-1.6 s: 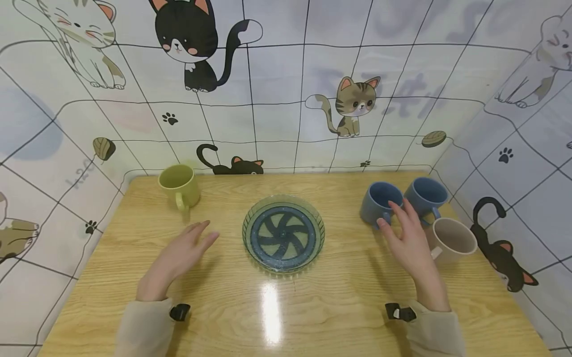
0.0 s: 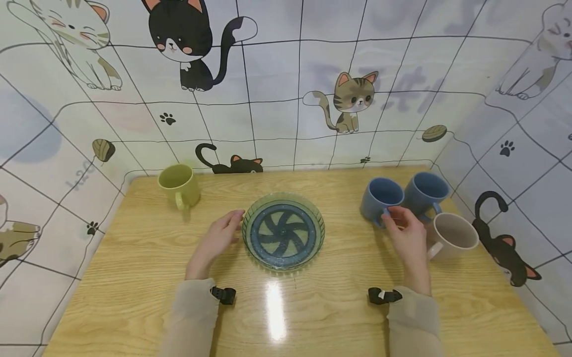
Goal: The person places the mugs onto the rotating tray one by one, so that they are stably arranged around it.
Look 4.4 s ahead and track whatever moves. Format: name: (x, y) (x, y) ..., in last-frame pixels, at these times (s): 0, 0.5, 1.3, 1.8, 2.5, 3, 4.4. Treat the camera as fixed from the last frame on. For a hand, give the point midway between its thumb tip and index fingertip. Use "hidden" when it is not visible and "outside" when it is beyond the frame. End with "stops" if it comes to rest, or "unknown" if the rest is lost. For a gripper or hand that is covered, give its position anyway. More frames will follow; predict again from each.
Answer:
blue mug: (382, 199) (382, 199) (382, 199) (381, 199) (360, 189) (326, 193) (281, 192)
right hand: (390, 212) (389, 212) (386, 221) (395, 221) (380, 211) (350, 212) (310, 196)

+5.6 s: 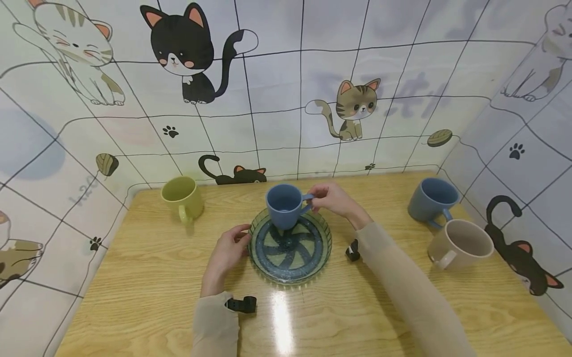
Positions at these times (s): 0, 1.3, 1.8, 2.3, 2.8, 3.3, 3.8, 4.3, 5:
right hand: (313, 202) (341, 186) (375, 212) (402, 230) (440, 246) (458, 258) (453, 258) (445, 261) (456, 266)

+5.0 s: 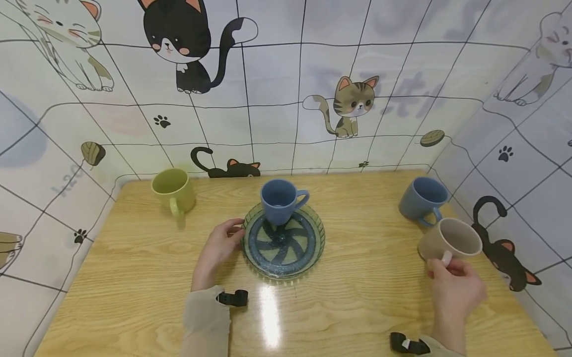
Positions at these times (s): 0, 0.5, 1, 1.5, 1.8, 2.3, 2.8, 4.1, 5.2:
beige mug: (450, 241) (454, 239) (419, 207) (357, 195) (332, 195) (316, 205) (313, 211) (308, 214) (309, 214)
right hand: (444, 263) (462, 266) (439, 237) (383, 219) (361, 217) (344, 224) (340, 229) (334, 237) (329, 236)

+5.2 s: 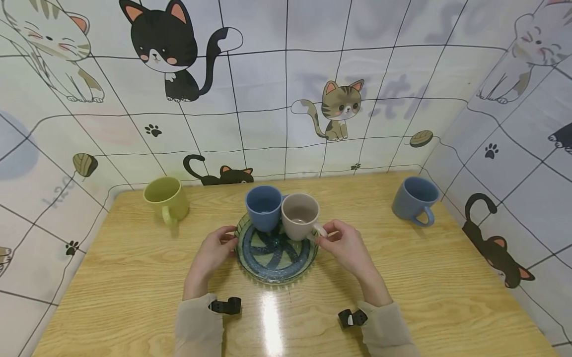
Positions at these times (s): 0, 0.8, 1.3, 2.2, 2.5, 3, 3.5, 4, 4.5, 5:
right hand: (321, 238) (329, 236) (352, 236) (386, 227) (398, 227) (410, 227) (419, 227) (432, 220) (436, 215) (436, 212)

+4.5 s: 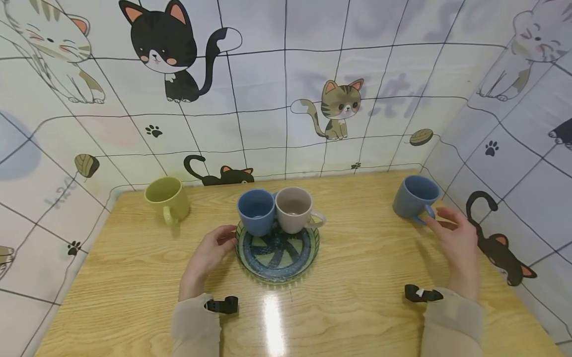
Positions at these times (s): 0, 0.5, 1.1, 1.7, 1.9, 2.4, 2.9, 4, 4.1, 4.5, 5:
blue mug: (256, 212) (255, 213) (254, 214) (254, 214) (254, 215) (252, 216) (250, 220) (248, 225) stops
beige mug: (293, 209) (293, 209) (290, 208) (290, 208) (289, 207) (287, 206) (283, 206) (278, 205) stops
blue mug: (416, 197) (416, 198) (416, 198) (416, 199) (418, 200) (424, 199) (422, 191) (394, 182) (390, 182) (376, 182) (359, 187)
right hand: (437, 214) (436, 211) (430, 215) (432, 218) (436, 219) (441, 218) (443, 213) (419, 206) (415, 206) (402, 206) (386, 209)

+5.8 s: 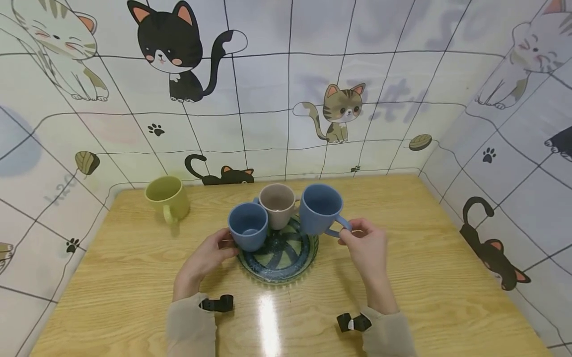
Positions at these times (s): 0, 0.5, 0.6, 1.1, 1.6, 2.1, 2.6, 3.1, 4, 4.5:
blue mug: (248, 226) (248, 226) (248, 226) (248, 229) (249, 232) (250, 236) stops
beige mug: (277, 205) (277, 205) (277, 205) (273, 205) (270, 205) (266, 205) stops
blue mug: (321, 209) (311, 215) (311, 215) (307, 218) (304, 218) (301, 217) (300, 215) stops
right hand: (347, 232) (336, 238) (335, 238) (331, 240) (328, 241) (324, 240) (321, 233) stops

